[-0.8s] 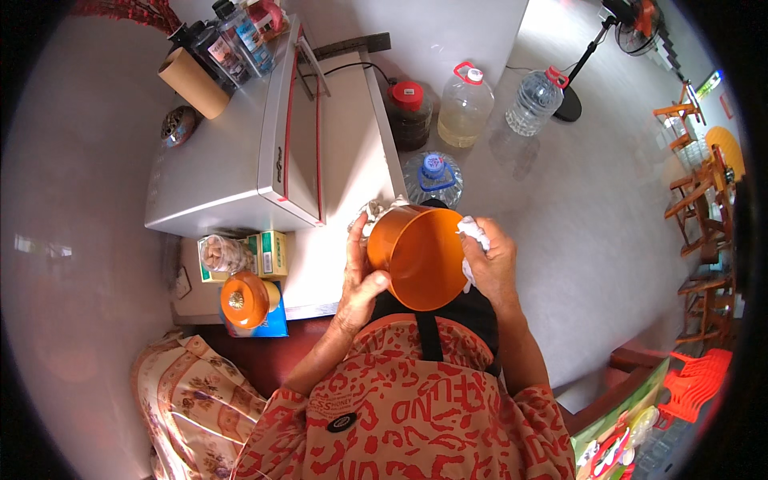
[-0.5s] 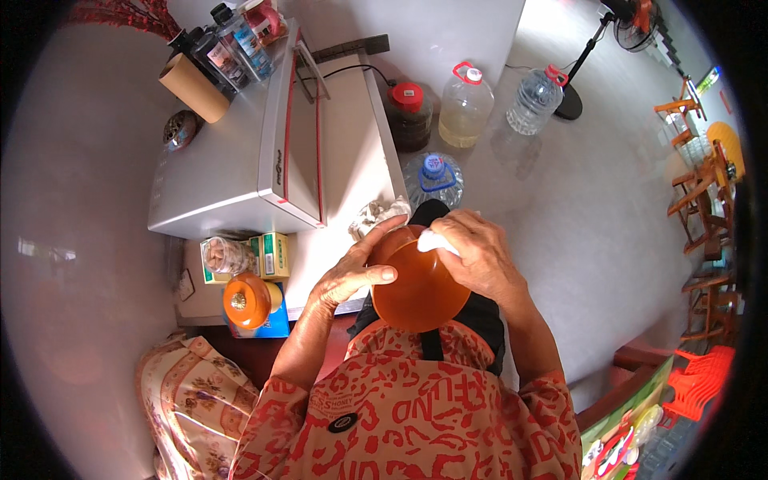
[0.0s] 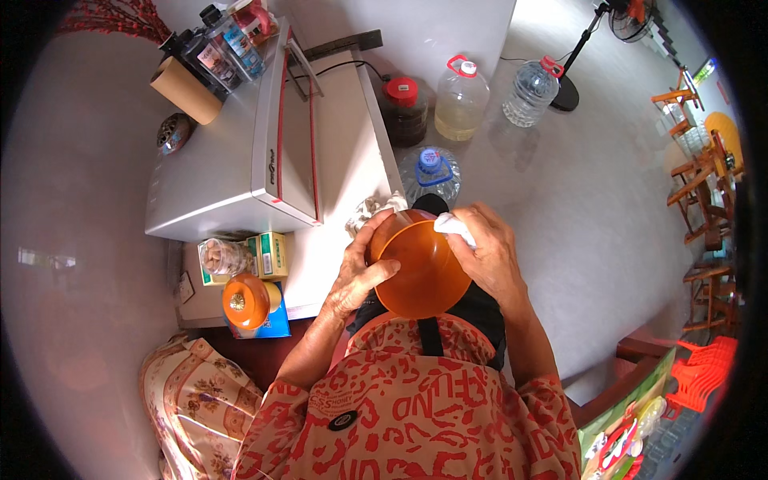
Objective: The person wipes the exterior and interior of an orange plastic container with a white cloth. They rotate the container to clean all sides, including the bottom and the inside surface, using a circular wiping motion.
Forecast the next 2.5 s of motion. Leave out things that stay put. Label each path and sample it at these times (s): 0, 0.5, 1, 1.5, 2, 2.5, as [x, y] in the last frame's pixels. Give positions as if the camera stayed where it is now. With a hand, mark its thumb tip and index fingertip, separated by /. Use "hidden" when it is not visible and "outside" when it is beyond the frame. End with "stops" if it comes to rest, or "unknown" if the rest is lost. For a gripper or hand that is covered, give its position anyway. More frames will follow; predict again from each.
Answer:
orange plastic container: [420, 264] [417, 267] [406, 250] [404, 251] [411, 258] [411, 258]
white wiping cloth: [452, 227] [438, 230] [446, 213] [454, 228] [412, 192] [447, 243]
left hand: [395, 266]/[390, 213] [394, 269]/[389, 216] [384, 258]/[366, 203] [382, 259]/[366, 204] [391, 262]/[379, 210] [387, 260]/[374, 211]
right hand: [453, 232]/[455, 215] [440, 234]/[440, 215] [438, 217]/[447, 200] [442, 230]/[453, 211] [418, 211]/[402, 184] [451, 241]/[452, 210]

